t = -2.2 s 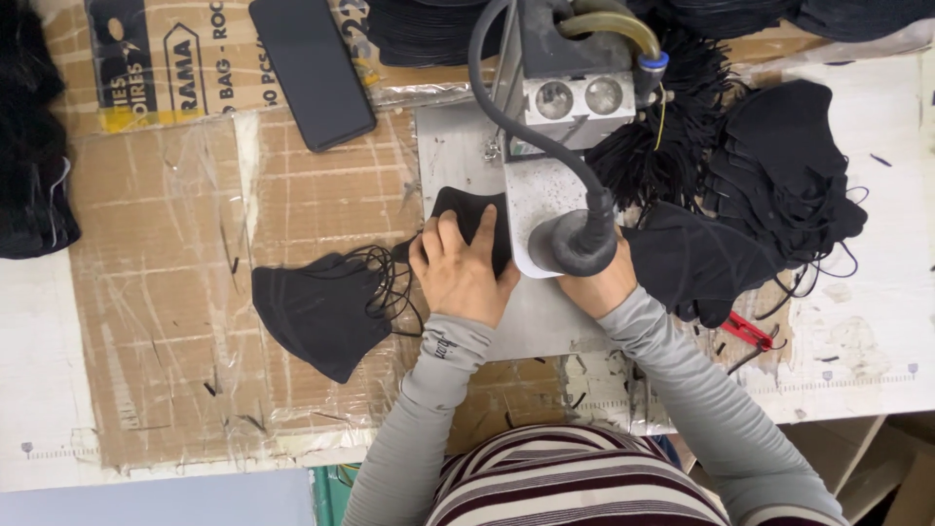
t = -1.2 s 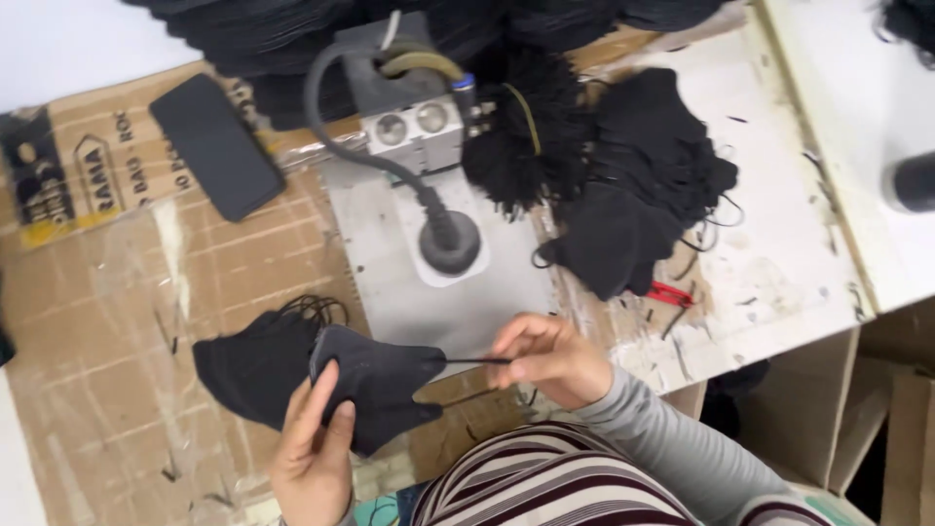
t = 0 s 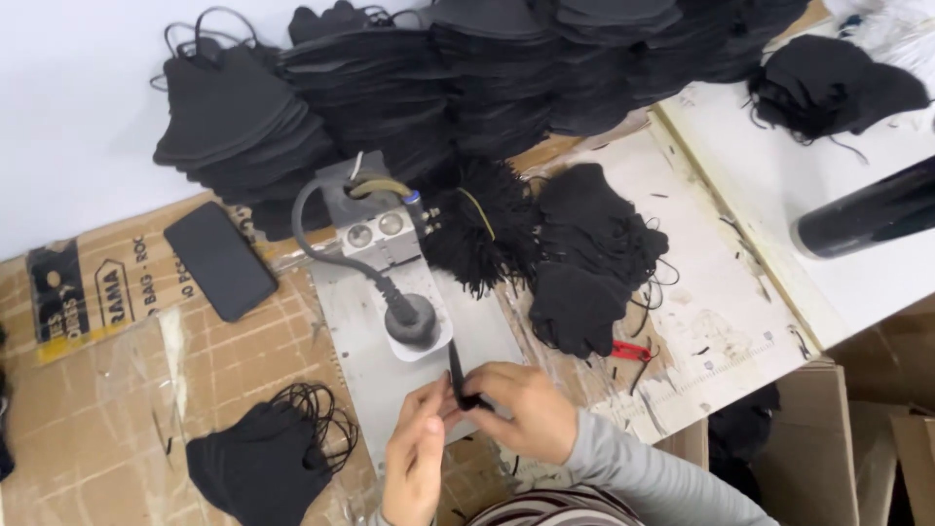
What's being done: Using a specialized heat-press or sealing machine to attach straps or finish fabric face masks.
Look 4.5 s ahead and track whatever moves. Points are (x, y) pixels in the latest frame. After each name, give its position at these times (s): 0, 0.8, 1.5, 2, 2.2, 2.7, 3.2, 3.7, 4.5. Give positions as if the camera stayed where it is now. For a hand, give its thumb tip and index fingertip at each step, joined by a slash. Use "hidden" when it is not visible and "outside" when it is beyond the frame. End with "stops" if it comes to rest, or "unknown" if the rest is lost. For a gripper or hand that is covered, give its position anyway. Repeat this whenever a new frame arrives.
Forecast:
black fabric face mask: (459, 380) (436, 402) (394, 391) (389, 387) (387, 389) (384, 380) (376, 354) (371, 350) (275, 437)
left hand: (438, 416)/(450, 385) (411, 455)/(411, 440) (428, 402)/(418, 365) (437, 399)/(412, 360) (436, 398)/(411, 360) (428, 391)/(401, 352) (422, 370)/(392, 333) (420, 365)/(390, 328) (275, 469)/(250, 438)
right hand: (472, 419)/(470, 394) (492, 416)/(485, 405) (473, 291)/(463, 285) (457, 350)/(457, 335) (456, 351)/(454, 337) (473, 353)/(469, 338) (462, 353)/(458, 333) (468, 343)/(462, 333) (620, 284)/(619, 285)

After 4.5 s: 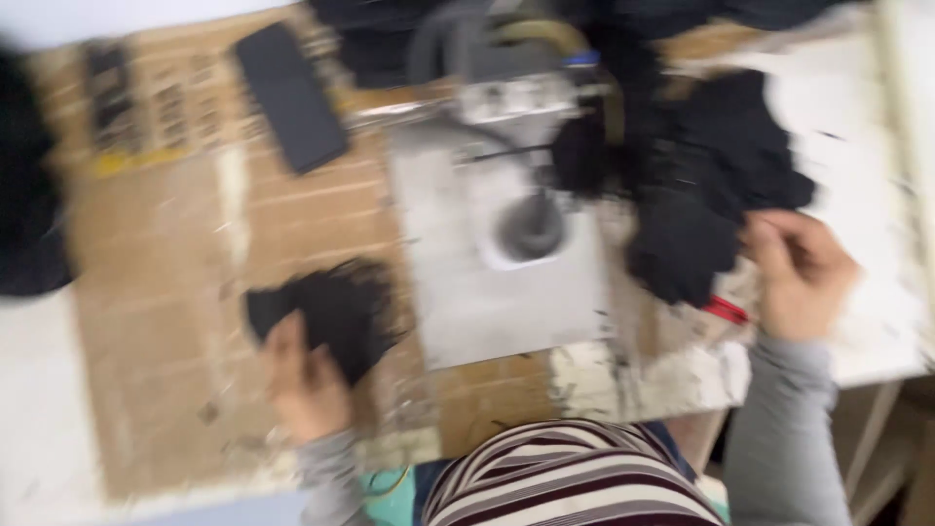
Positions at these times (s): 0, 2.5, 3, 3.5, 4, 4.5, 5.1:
stack of black mask blanks: hidden outside outside outside (812, 154) (723, 147) (777, 143)
right hand: (752, 230)/(749, 230) outside outside outside (905, 176)/(919, 138) (891, 297)/(915, 273) (755, 188)/(788, 159)

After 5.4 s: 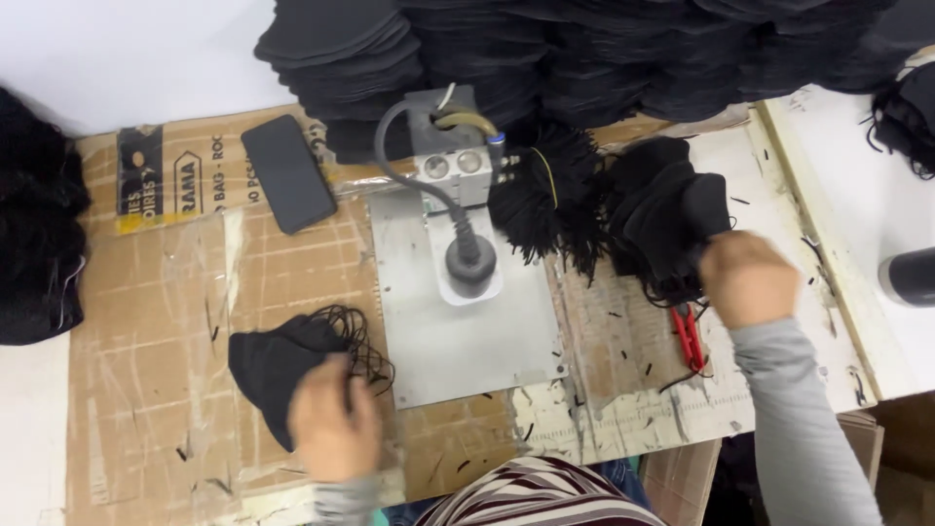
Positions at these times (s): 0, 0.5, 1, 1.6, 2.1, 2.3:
black fabric face mask: (704, 212) (525, 377) (463, 359) (428, 336) (424, 330) (420, 327)
left hand: (362, 383)/(348, 362) (503, 406)/(495, 371) (481, 391)/(467, 352) (474, 358)/(453, 316) (469, 355)/(447, 311) (466, 351)/(445, 307)
right hand: (705, 254)/(711, 249) (557, 386)/(566, 373) (520, 236)/(514, 226) (505, 315)/(505, 302) (501, 310)/(498, 299) (514, 314)/(511, 302)

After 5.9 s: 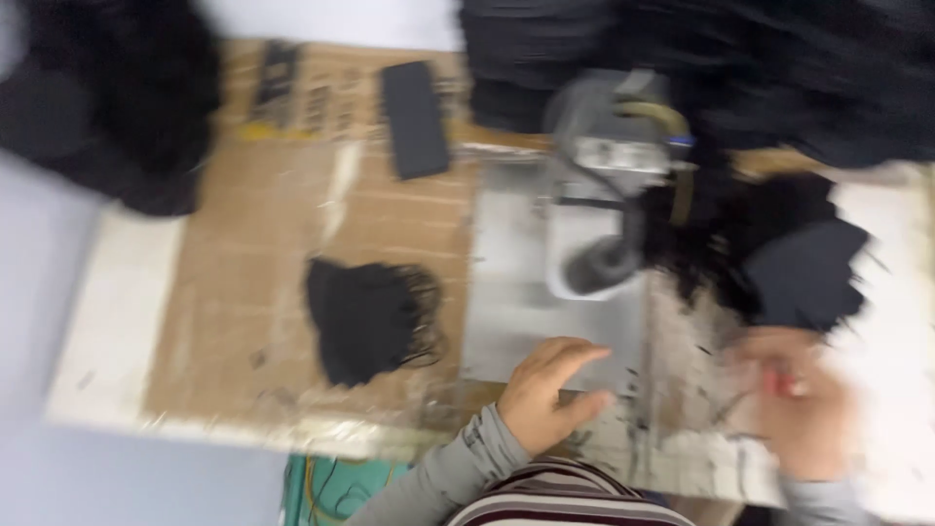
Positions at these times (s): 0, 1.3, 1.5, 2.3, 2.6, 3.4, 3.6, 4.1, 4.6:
black fabric face mask: (804, 270) (523, 327) (519, 325) (512, 298) (516, 288) (515, 282) (514, 281) (512, 318) (403, 316)
left hand: (604, 397)/(603, 358) (564, 354)/(558, 309) (560, 354)/(555, 307) (554, 330)/(544, 283) (556, 322)/(545, 273) (555, 316)/(543, 267) (554, 314)/(542, 267) (487, 334)/(493, 296) (465, 347)/(453, 313)
right hand: (757, 368)/(760, 356) (599, 320)/(603, 307) (589, 313)/(591, 298) (625, 345)/(611, 331) (616, 340)/(605, 330) (600, 319)/(598, 306) (599, 321)/(598, 309) (759, 312)/(819, 294) (771, 370)/(777, 354)

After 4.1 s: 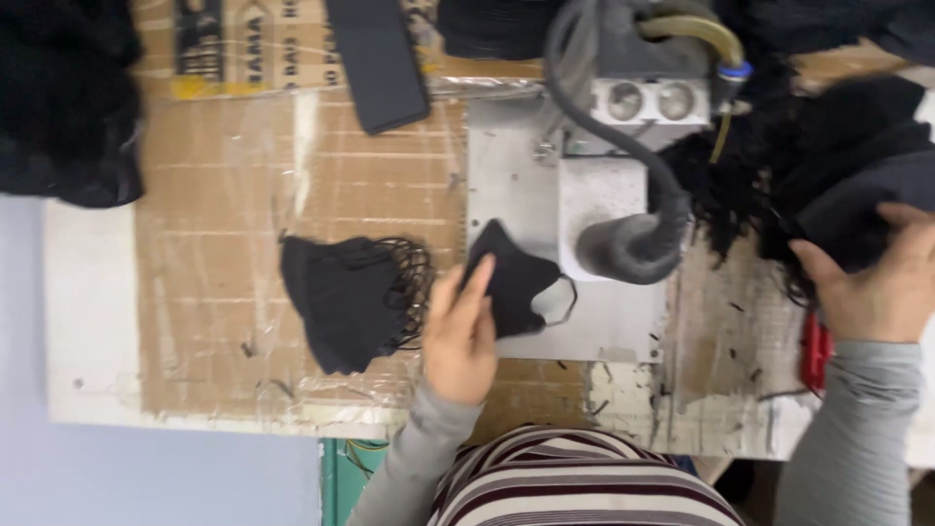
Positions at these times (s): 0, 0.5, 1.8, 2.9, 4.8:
black fabric face mask: (508, 281) (385, 285) (352, 303) (352, 303) hidden
black fabric face mask: (874, 205) hidden (531, 286) (516, 240) (355, 288)
left hand: (480, 303)/(483, 262) (456, 319)/(438, 284) (566, 318)/(565, 268) (557, 279)/(545, 224) (378, 296)/(268, 263)
right hand: (799, 251)/(880, 230) (807, 319)/(816, 300) (618, 280)/(620, 263) (632, 303)/(620, 290) (739, 279)/(745, 284)

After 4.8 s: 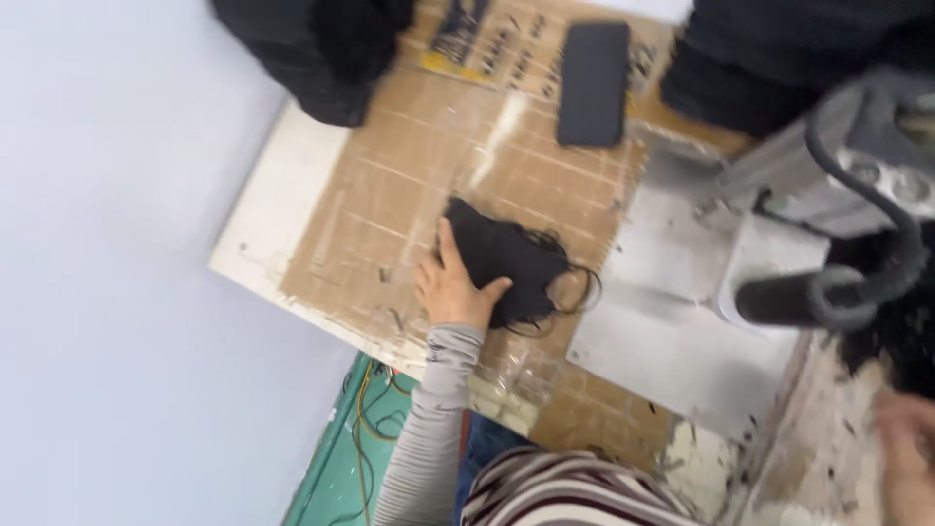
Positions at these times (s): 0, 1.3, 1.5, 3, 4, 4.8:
stack of black masks with ear loops: (504, 273) (528, 276) (530, 274) hidden hidden hidden
black fabric face mask: hidden hidden hidden outside (764, 349) (674, 305)
left hand: (506, 286)/(438, 219) (518, 298)/(485, 230) (506, 289)/(502, 252) (473, 303)/(474, 291) (698, 371)/(719, 363) (688, 355)/(713, 314)
right hand: (857, 418)/(861, 426) (519, 290)/(514, 247) (527, 283)/(529, 234) outside (819, 377)/(821, 364) (824, 366)/(820, 351)

